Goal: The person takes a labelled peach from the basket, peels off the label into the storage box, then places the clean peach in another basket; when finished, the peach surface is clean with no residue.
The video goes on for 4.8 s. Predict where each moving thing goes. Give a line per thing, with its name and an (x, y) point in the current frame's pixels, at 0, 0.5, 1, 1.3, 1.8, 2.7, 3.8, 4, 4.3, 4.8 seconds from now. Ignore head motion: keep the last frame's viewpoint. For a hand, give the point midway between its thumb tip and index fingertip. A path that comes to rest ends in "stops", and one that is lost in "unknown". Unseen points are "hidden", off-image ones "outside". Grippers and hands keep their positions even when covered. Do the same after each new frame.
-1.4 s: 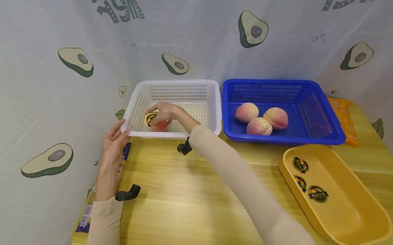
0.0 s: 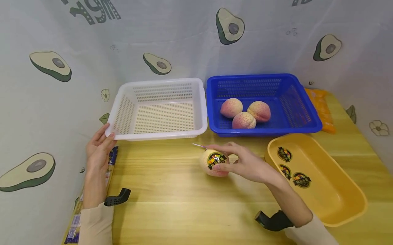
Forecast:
pink and yellow peach: (216, 163) (224, 170) (224, 171) (223, 171) (225, 171) stops
black and yellow fruit sticker: (216, 161) (225, 167) (225, 168) (223, 168) (226, 168) (229, 168) stops
left hand: (117, 128) (117, 127) (112, 126) (175, 145) (230, 169) (235, 170) stops
right hand: (217, 157) (228, 162) (231, 163) (232, 163) (235, 163) (238, 162) (238, 162) (238, 162) (238, 163) (239, 165)

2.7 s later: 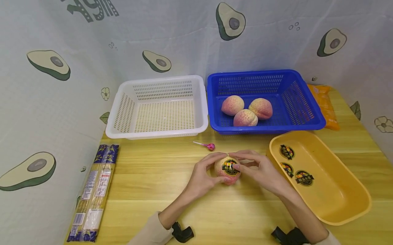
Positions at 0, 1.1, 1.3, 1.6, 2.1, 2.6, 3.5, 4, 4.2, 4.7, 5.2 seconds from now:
black and yellow fruit sticker: (230, 167) (230, 167) (230, 167) (230, 167) (230, 167) (230, 170) (259, 162) (311, 155) (314, 156) (311, 162) (305, 166)
right hand: (239, 161) (239, 161) (239, 160) (239, 161) (240, 163) (242, 167) (276, 158) (327, 153) (333, 153) (330, 158) (333, 146)

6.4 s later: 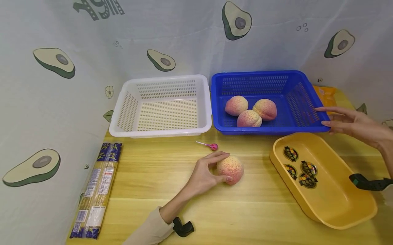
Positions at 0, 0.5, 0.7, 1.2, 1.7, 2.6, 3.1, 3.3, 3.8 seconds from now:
pink and yellow peach: (230, 170) (231, 171) (232, 171) (238, 173) (248, 83) (258, 90) (258, 91) (258, 95) (258, 95)
left hand: (239, 167) (240, 169) (241, 169) (246, 169) (257, 79) (266, 84) stops

